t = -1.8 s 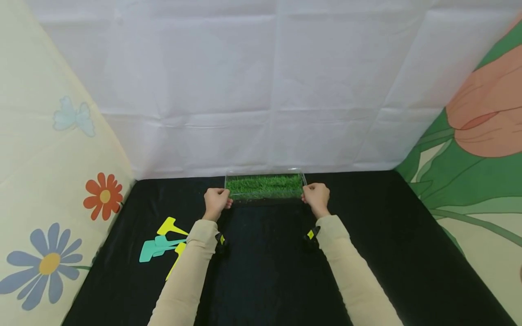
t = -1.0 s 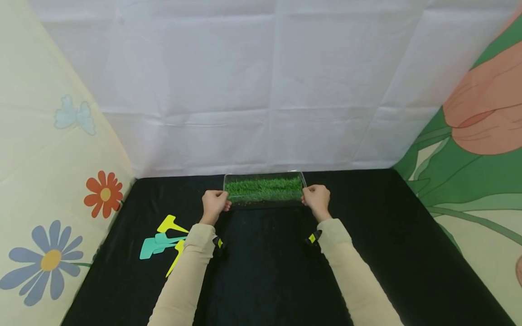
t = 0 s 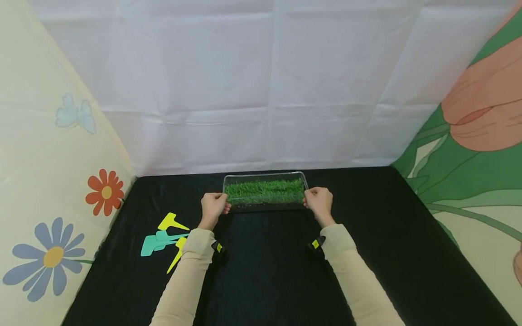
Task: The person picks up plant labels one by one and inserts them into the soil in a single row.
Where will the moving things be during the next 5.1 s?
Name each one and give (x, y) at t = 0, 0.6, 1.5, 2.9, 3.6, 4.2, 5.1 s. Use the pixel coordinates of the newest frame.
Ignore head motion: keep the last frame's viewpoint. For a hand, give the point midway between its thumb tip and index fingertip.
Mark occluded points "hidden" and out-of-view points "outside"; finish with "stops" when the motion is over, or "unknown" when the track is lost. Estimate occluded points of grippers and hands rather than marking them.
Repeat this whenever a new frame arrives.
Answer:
clear planter tray with green grass: (265, 191) (266, 195) (266, 199) (267, 205) (268, 209) (267, 211) (268, 216)
left hand: (237, 196) (237, 200) (235, 203) (235, 210) (235, 214) (234, 216) (234, 220)
right hand: (317, 193) (319, 197) (320, 202) (323, 210) (325, 213) (325, 216) (326, 220)

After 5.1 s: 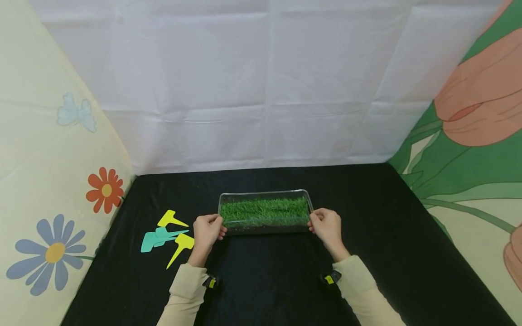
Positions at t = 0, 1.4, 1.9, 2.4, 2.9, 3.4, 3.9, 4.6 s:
left hand: (232, 216) (233, 223) (233, 224) (233, 225) (234, 224) (235, 225) (228, 226) (223, 229)
right hand: (322, 216) (324, 222) (324, 224) (323, 224) (323, 223) (322, 222) (328, 222) (336, 227)

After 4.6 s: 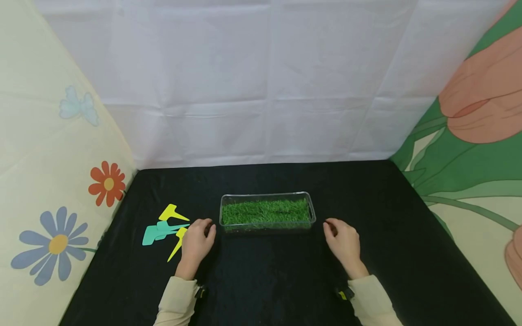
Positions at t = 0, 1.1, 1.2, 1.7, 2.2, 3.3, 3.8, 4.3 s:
left hand: (224, 224) (206, 223) (202, 223) (183, 222) (169, 220) (168, 234) stops

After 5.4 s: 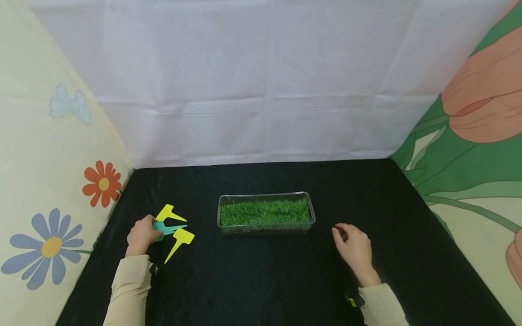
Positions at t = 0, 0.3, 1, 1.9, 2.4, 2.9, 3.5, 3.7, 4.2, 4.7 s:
teal T-shaped plant label: (165, 229) (167, 230) (172, 217) (188, 204) (199, 201) (213, 200) (221, 200) (223, 200) (227, 200) (234, 199)
left hand: (166, 230) (164, 226) (171, 214) (185, 202) (196, 200) (211, 199) (220, 198) (221, 198) (226, 198) (233, 197)
right hand: (346, 229) (346, 229) (345, 230) (343, 229) (342, 229) (337, 221) (305, 202) (297, 201) (284, 197) (280, 195)

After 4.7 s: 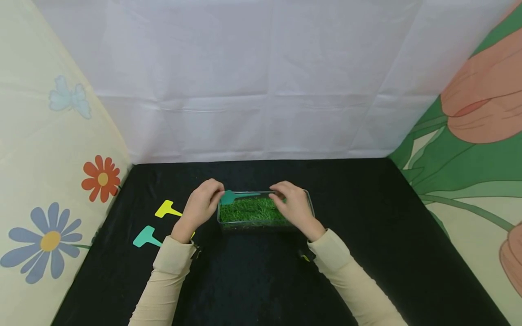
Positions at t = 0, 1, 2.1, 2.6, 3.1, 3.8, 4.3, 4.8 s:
left hand: (234, 194) (240, 194) (238, 195) (233, 198) (236, 198) (241, 201) stops
right hand: (280, 192) (268, 195) stops

